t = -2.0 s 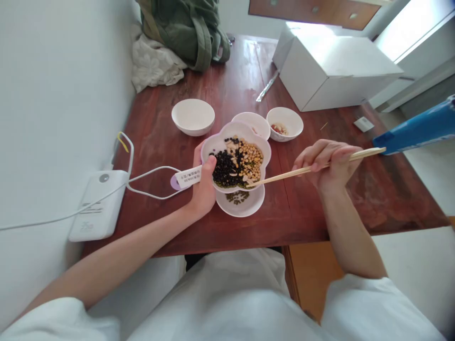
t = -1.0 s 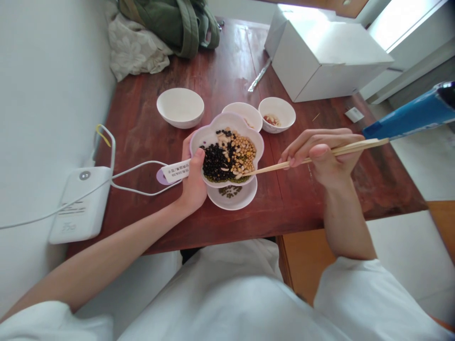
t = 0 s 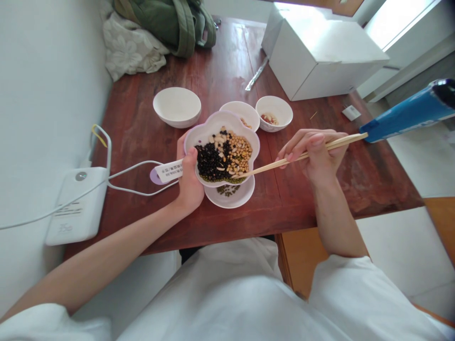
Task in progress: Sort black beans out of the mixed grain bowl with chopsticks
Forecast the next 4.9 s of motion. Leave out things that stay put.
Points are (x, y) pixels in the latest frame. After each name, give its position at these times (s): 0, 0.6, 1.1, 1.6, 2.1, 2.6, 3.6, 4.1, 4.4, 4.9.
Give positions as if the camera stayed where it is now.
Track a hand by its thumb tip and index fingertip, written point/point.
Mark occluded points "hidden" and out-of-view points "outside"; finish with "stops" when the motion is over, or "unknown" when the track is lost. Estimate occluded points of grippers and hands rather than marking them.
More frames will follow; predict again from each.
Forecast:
pair of wooden chopsticks: (301, 156) (297, 157) (294, 157) stops
right hand: (313, 138)/(291, 163) (311, 136)/(289, 163) (308, 136)/(288, 163) (309, 132)/(286, 162) (308, 132)/(284, 161) (310, 131)/(288, 160) (315, 132)/(287, 159) (314, 128)/(288, 157) stops

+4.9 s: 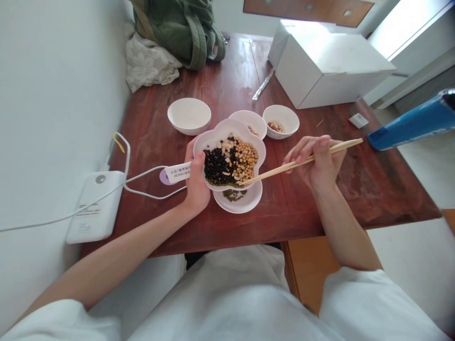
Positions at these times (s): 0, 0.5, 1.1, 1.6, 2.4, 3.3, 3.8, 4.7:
flower-shaped lilac bowl of mixed grains: (230, 154) (229, 153) (231, 155) (230, 155) (230, 155) (226, 151) (216, 133) (217, 131)
pair of wooden chopsticks: (301, 162) (305, 168) (306, 166) (308, 166) (301, 168) (316, 152) (315, 157) (269, 134)
left hand: (202, 150)/(209, 139) (201, 147)/(202, 142) (202, 148)/(205, 137) (201, 148)/(203, 137) (201, 149)/(203, 140) (197, 144)/(199, 131) (185, 127)/(197, 119) (188, 116)/(204, 127)
right hand: (324, 138)/(298, 166) (316, 155)/(292, 174) (312, 148)/(293, 174) (320, 145)/(297, 171) (309, 152)/(291, 174) (376, 121)/(325, 157) (305, 121)/(283, 145) (235, 80)/(237, 118)

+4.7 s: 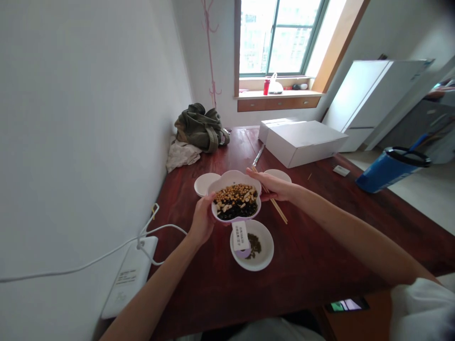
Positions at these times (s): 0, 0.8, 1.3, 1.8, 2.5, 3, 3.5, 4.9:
flower-shaped lilac bowl of mixed grains: (235, 197) (209, 182) (197, 176) (203, 175) (243, 199) (244, 202) (245, 204) (245, 206)
pair of wooden chopsticks: (271, 196) (295, 201) (247, 221) (244, 205) (324, 251) (309, 220) (295, 193) (284, 195)
white bowl with green mung beans: (252, 245) (287, 220) stops
shallow white bowl: (206, 184) (206, 184) (206, 184) (222, 205) (254, 244) stops
left hand: (218, 192)/(226, 195) (197, 189)/(199, 190) (184, 182)/(189, 187) (191, 184)/(199, 183) (234, 207)/(234, 206) (235, 212)/(233, 209) (235, 209)/(235, 205) (234, 211)/(234, 202)
right hand: (244, 169)/(247, 186) (290, 207)/(298, 212) (225, 226)/(212, 203) (232, 209)/(227, 219) (284, 265)/(284, 259) unknown

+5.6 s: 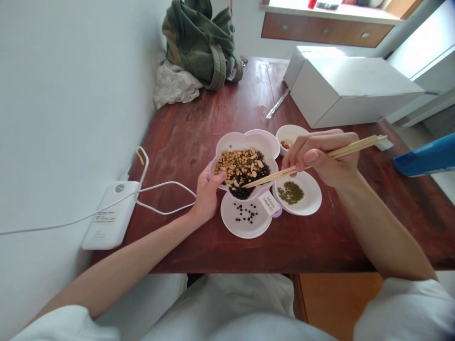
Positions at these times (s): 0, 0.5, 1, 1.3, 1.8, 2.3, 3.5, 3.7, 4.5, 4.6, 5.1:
right hand: (301, 159)/(298, 175) (293, 172)/(292, 180) (297, 163)/(298, 175) (293, 175)/(292, 180) (299, 161)/(294, 174) (295, 163)/(294, 175) (294, 159)/(297, 176) (293, 158)/(295, 174) (302, 154)/(299, 171) (304, 157)/(299, 174) (302, 171)/(296, 181)

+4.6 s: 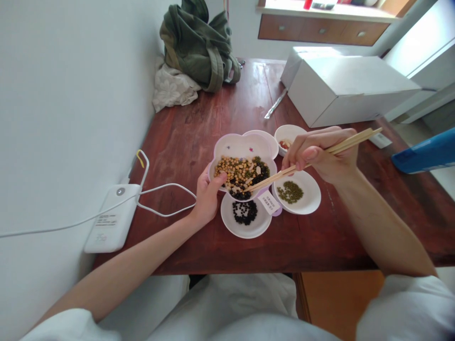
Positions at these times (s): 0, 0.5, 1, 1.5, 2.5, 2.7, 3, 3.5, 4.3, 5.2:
pair of wooden chopsticks: (314, 160) (312, 163) (314, 163) (317, 161) (324, 163) (311, 166) stops
right hand: (303, 156)/(299, 172) (301, 169)/(296, 180) (309, 170)/(300, 180) (303, 165)/(302, 175) (317, 170)/(308, 176) (299, 174)/(297, 183) (295, 177)/(293, 183) (299, 177)/(297, 185) (300, 178)/(297, 184) (310, 180)/(296, 184)

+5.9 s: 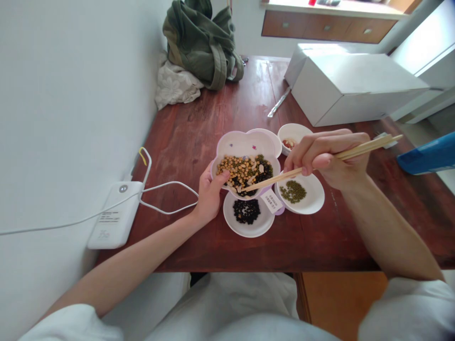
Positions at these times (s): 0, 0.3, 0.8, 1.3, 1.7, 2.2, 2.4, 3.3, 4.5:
pair of wooden chopsticks: (321, 163) (313, 167) (335, 164) (327, 166) (326, 165) (325, 166) (328, 160) (329, 170) (334, 168)
right hand: (309, 170)/(303, 179) (304, 185)/(293, 185) (328, 174)/(315, 183) (309, 180)/(302, 184) (304, 181)/(304, 183) (320, 178)/(311, 181) (322, 174)/(311, 177) (313, 188)/(307, 190) (305, 181)/(305, 187)

